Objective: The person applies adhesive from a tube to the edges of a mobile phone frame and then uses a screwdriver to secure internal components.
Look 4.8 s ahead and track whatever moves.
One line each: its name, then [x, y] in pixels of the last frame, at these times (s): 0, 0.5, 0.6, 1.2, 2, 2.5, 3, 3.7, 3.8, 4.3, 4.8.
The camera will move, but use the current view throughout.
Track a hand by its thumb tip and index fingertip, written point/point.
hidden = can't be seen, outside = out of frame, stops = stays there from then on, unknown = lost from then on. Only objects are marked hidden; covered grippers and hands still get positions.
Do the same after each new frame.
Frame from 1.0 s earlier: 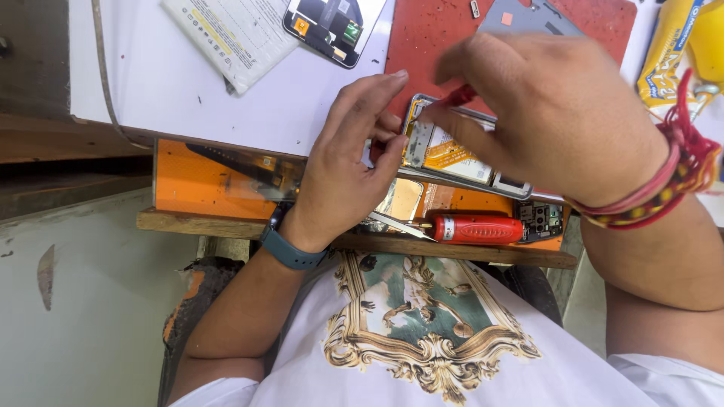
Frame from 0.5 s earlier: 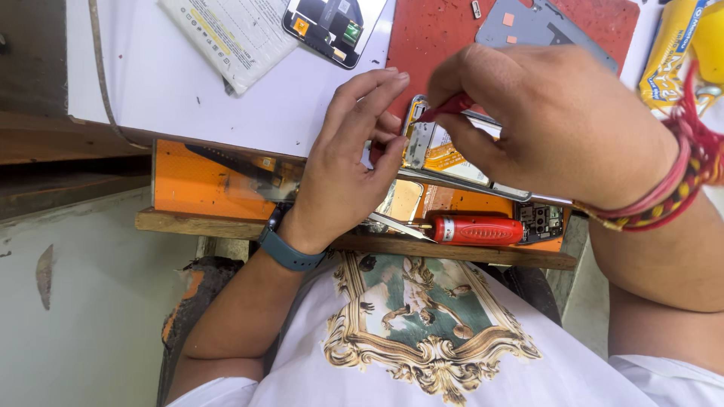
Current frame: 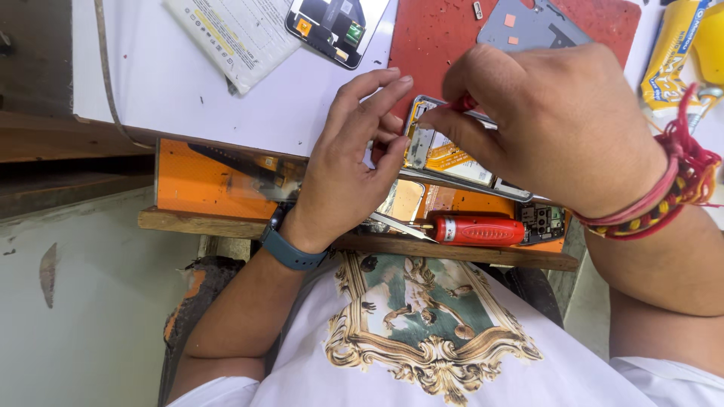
small red precision screwdriver: [459, 105] [453, 101] [454, 107] [599, 31] [512, 82] [421, 135] [443, 122] [493, 107] [518, 116] [569, 156] [549, 175]
left hand: [404, 142]/[407, 83] [405, 141]/[412, 81] [404, 142]/[411, 81] [401, 139]/[401, 77] [392, 137]/[398, 78] [393, 136]/[397, 76] [392, 133]/[392, 71] [400, 139]/[405, 84] [408, 146]/[409, 88] [419, 157]/[418, 98] [419, 158]/[421, 109]
right hand: [437, 123]/[455, 91] [441, 122]/[457, 88] [439, 124]/[450, 90] [552, 55]/outside [511, 91]/[528, 83] [421, 147]/[427, 125] [441, 138]/[440, 116] [487, 120]/[491, 112] [512, 123]/[517, 117] [554, 157]/[566, 159] [537, 175]/[544, 167]

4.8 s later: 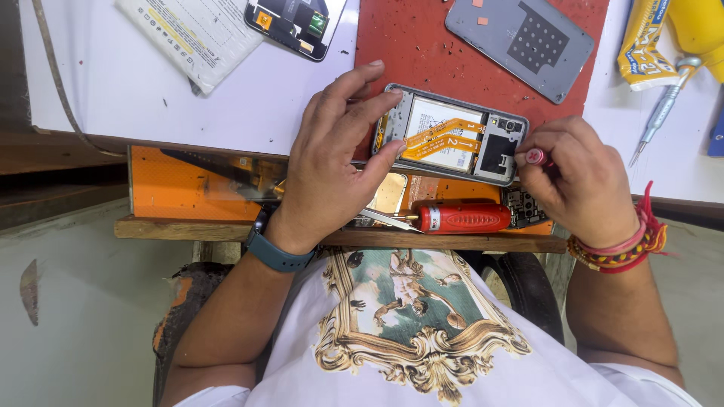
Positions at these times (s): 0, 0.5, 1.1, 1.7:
small red precision screwdriver: [536, 157] [540, 175] [534, 182] [533, 191]
right hand: [524, 157]/[531, 149] [524, 168]/[532, 164] [527, 175]/[523, 163] [527, 182]/[523, 167]

